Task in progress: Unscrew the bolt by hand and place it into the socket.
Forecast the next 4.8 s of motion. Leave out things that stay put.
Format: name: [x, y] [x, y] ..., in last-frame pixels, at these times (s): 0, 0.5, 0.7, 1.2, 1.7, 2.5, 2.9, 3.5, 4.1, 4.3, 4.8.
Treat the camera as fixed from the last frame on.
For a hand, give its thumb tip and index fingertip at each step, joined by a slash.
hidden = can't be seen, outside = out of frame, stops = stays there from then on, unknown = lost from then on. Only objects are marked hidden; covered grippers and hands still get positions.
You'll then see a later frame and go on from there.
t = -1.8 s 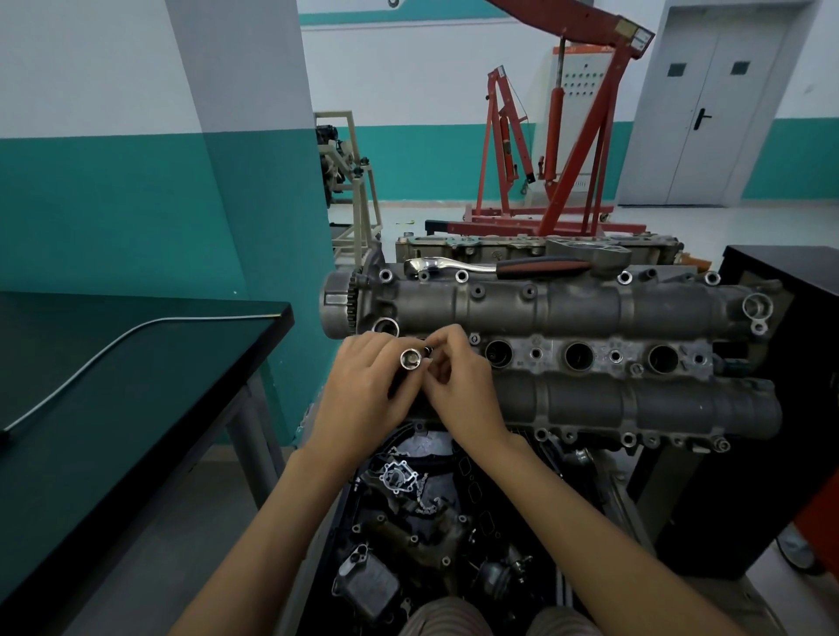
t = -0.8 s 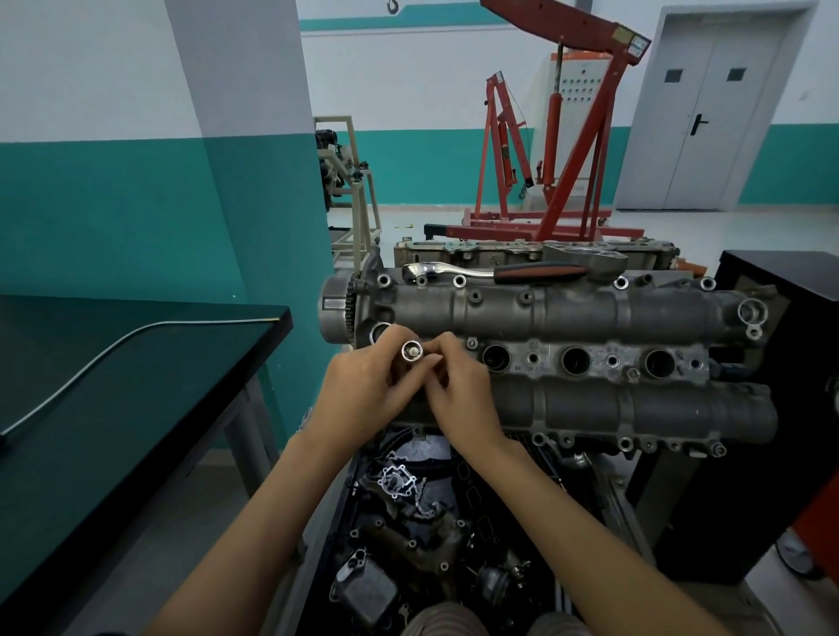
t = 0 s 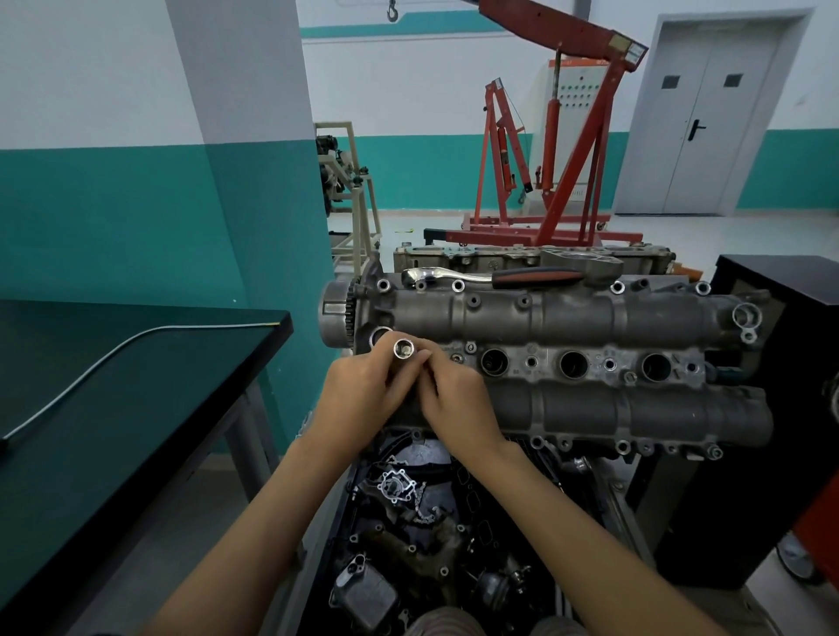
left hand: [423, 352]/[414, 346] [424, 350]/[412, 346] [423, 351]/[411, 345] [423, 349]/[411, 342] [424, 349]/[412, 341] [426, 353]/[414, 343] [430, 354]/[402, 357] [425, 356]/[417, 344] [421, 353]/[405, 351] [433, 357]/[397, 359] [434, 354]/[401, 364]
right hand: [415, 362]/[405, 338] [406, 356]/[412, 357] [405, 355]/[416, 355] [410, 353]/[424, 366] [412, 353]/[426, 368] [413, 360]/[414, 360] [412, 361]/[416, 367] [416, 362]/[412, 362] [412, 360]/[411, 352] [409, 364]/[418, 366] [413, 365]/[417, 363]

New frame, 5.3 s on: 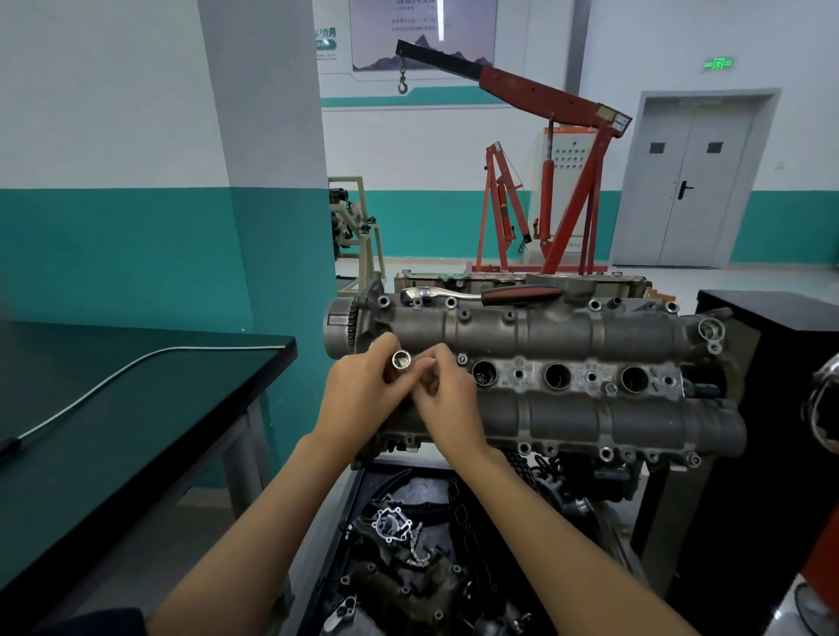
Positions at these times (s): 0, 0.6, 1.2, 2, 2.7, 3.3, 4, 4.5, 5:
left hand: [426, 359]/[395, 366] [425, 361]/[410, 356] [420, 358]/[410, 355] [417, 353]/[394, 364] stops
right hand: [408, 374]/[413, 368] [410, 371]/[412, 373] [410, 370]/[402, 361] [402, 372]/[398, 349] [400, 371]/[403, 352] [404, 373]/[412, 363] [409, 372]/[414, 372] [405, 371]/[409, 363] [404, 372]/[405, 357]

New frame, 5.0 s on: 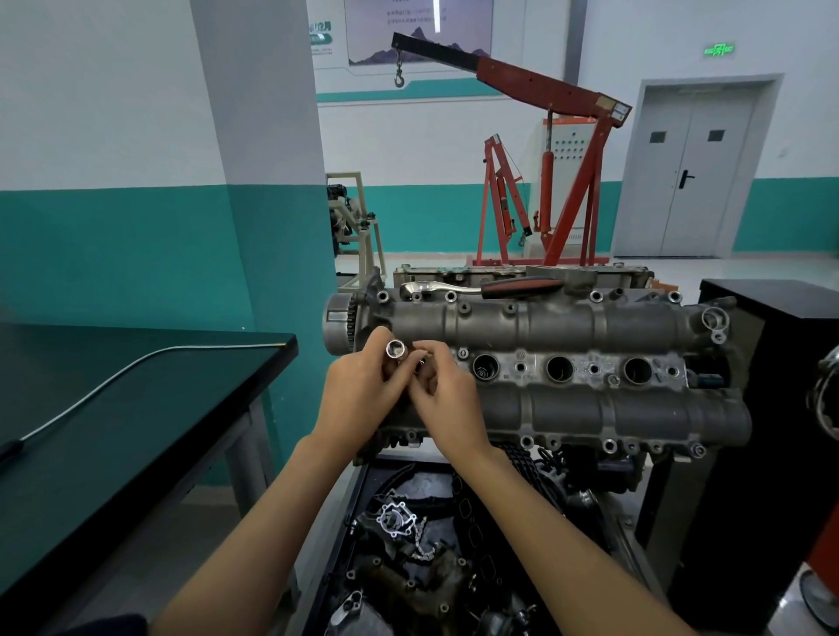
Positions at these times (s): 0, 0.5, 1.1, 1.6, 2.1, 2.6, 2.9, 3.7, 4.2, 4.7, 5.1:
left hand: [419, 352]/[391, 361] [420, 352]/[391, 362] [422, 354]/[394, 361] [419, 352]/[393, 355] [414, 350]/[400, 347] [415, 354]/[399, 353] [421, 354]/[390, 362] [418, 357]/[408, 354] [423, 359]/[404, 358] [421, 356]/[402, 357] [421, 353]/[391, 362]

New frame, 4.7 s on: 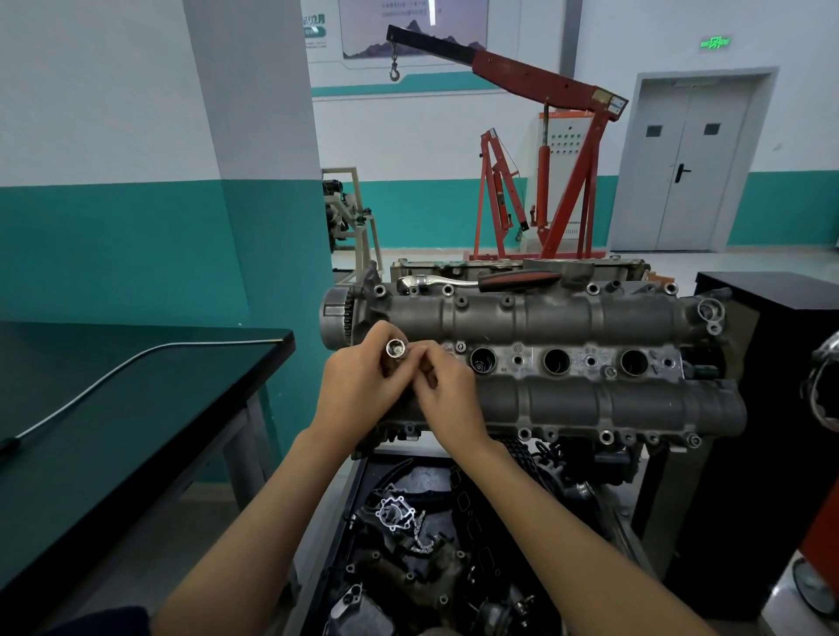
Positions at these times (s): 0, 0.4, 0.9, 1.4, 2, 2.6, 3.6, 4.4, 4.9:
right hand: [410, 362]/[399, 354] [405, 365]/[405, 342] [406, 361]/[403, 343] [403, 363]/[402, 349] [405, 360]/[402, 346] [408, 357]/[413, 365] [409, 358]/[395, 340] [404, 362]/[405, 354] [405, 361]/[407, 354]

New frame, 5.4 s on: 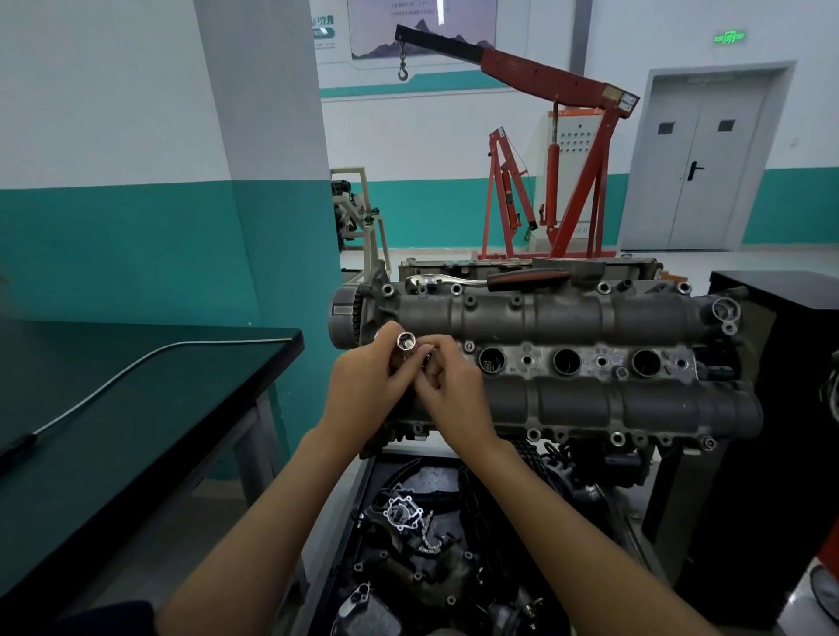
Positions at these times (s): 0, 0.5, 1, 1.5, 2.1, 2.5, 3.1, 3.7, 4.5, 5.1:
left hand: [425, 346]/[397, 353] [425, 344]/[415, 339] [425, 348]/[400, 355] [423, 342]/[406, 349] [420, 344]/[407, 347] [425, 348]/[413, 346] [425, 348]/[412, 346] [425, 349]/[414, 347] [428, 345]/[398, 357] [425, 346]/[400, 355]
right hand: [412, 360]/[412, 347] [419, 357]/[413, 357] [413, 357]/[419, 364] [415, 355]/[403, 331] [415, 355]/[403, 343] [417, 358]/[413, 360] [419, 357]/[405, 353] [418, 359]/[403, 347] [410, 359]/[419, 357] [411, 357]/[415, 337]

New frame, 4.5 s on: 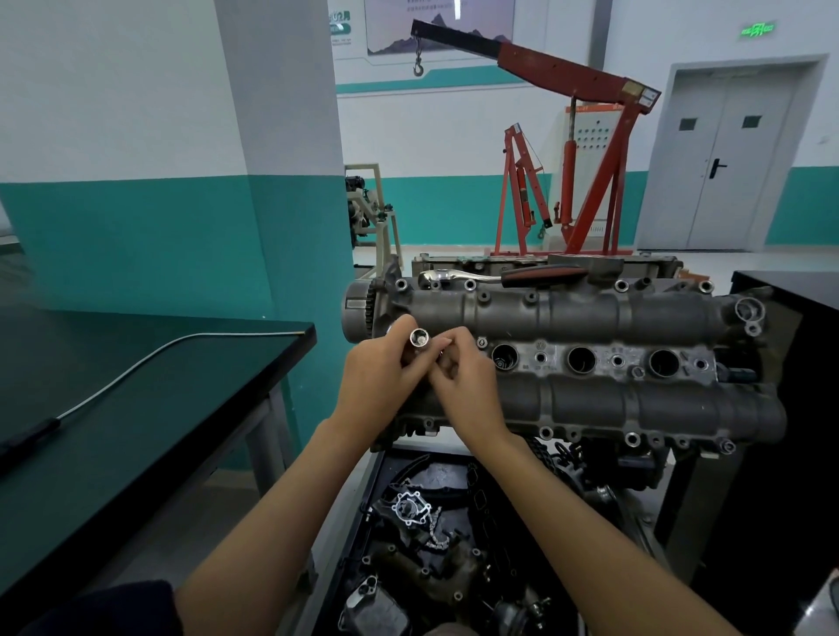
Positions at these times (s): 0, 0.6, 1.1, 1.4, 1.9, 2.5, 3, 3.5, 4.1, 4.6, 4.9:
left hand: [441, 340]/[410, 352] [438, 341]/[412, 350] [432, 340]/[417, 340] [442, 343]/[416, 347] [440, 344]/[420, 343] [438, 345]/[428, 342] [439, 345]/[417, 349] [437, 343]/[418, 348] [435, 343]/[418, 342] [438, 341]/[411, 345] [431, 342]/[421, 338]
right hand: [423, 354]/[431, 352] [424, 352]/[428, 332] [427, 350]/[415, 334] [428, 351]/[418, 344] [428, 351]/[419, 348] [429, 351]/[415, 336] [428, 354]/[424, 355] [425, 355]/[423, 356] [426, 352]/[431, 355] [431, 354]/[422, 351] [428, 353]/[419, 347]

